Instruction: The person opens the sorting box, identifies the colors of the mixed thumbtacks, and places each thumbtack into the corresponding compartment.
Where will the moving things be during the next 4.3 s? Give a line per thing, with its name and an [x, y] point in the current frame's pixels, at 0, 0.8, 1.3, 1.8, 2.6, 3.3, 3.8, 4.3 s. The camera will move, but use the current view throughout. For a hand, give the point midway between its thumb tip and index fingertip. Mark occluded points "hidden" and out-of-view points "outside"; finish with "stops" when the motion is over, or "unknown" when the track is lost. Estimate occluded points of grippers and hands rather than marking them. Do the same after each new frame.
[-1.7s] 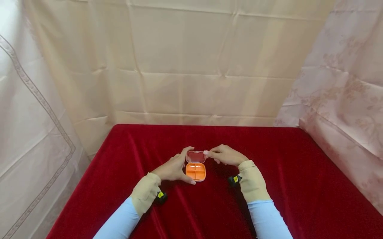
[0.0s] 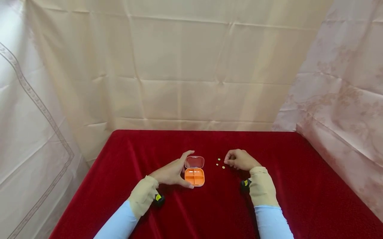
pink thumbtack: [226, 162] [226, 160] [226, 155] [227, 150] stops
left hand: [194, 168] [193, 167] [191, 168] [186, 176] stops
right hand: [227, 162] [227, 160] [227, 156] [227, 150] stops

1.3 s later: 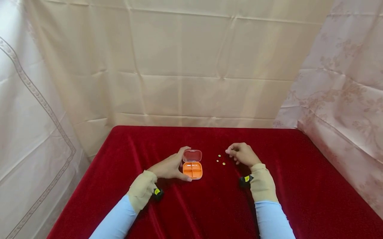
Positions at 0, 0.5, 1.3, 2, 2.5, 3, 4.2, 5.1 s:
pink thumbtack: [227, 151] [227, 146] [227, 147] [227, 148] [227, 147] [226, 147] [222, 148] [215, 150]
left hand: [192, 164] [186, 172] stops
right hand: [228, 152] [227, 147] [228, 148] [228, 148] [227, 148] [227, 148] [223, 149] [217, 151]

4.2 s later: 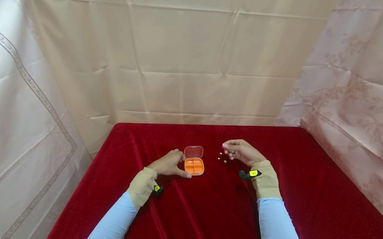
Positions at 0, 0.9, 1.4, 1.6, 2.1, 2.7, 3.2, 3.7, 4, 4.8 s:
pink thumbtack: [223, 146] [216, 148] [216, 149] [217, 149] [216, 151] [215, 151] [213, 151] [210, 153] [209, 154] [206, 155]
right hand: [224, 147] [218, 149] [217, 150] [217, 150] [217, 151] [216, 150] [214, 151] [211, 153] [210, 154] [206, 155]

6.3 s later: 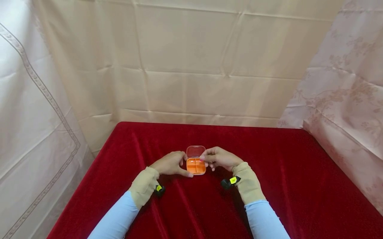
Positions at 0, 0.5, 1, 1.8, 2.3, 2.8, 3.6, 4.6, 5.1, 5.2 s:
pink thumbtack: [201, 159] [198, 159] [195, 160] [193, 163] hidden hidden hidden hidden hidden hidden
yellow thumbtack: hidden hidden hidden [227, 161] [227, 161] [227, 161] [227, 159] [226, 144] stops
right hand: [202, 160] [200, 160] [195, 160] [193, 162] [194, 161] [224, 155] [228, 158] [228, 145] stops

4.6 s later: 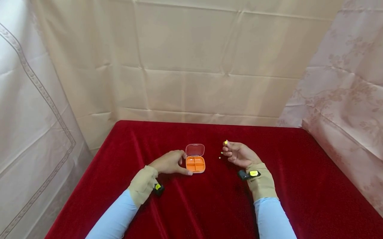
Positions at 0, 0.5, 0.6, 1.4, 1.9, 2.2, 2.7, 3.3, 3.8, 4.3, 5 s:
yellow thumbtack: [226, 143] [225, 142] [225, 142] [222, 143] [220, 144] [219, 144] [217, 146] [215, 147] [213, 148] [212, 149] [211, 150]
right hand: [227, 144] [226, 144] [226, 144] [223, 145] [222, 146] [220, 146] [218, 147] [216, 148] [214, 150] stops

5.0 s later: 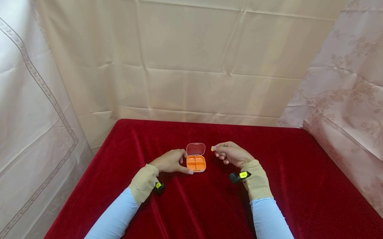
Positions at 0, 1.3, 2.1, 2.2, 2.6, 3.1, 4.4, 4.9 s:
yellow thumbtack: [212, 149] [208, 151] [205, 154] [205, 154] [203, 156] [201, 158] hidden hidden
right hand: [213, 150] [210, 153] [206, 155] [206, 155] [204, 157] [203, 157] [221, 156] [223, 155]

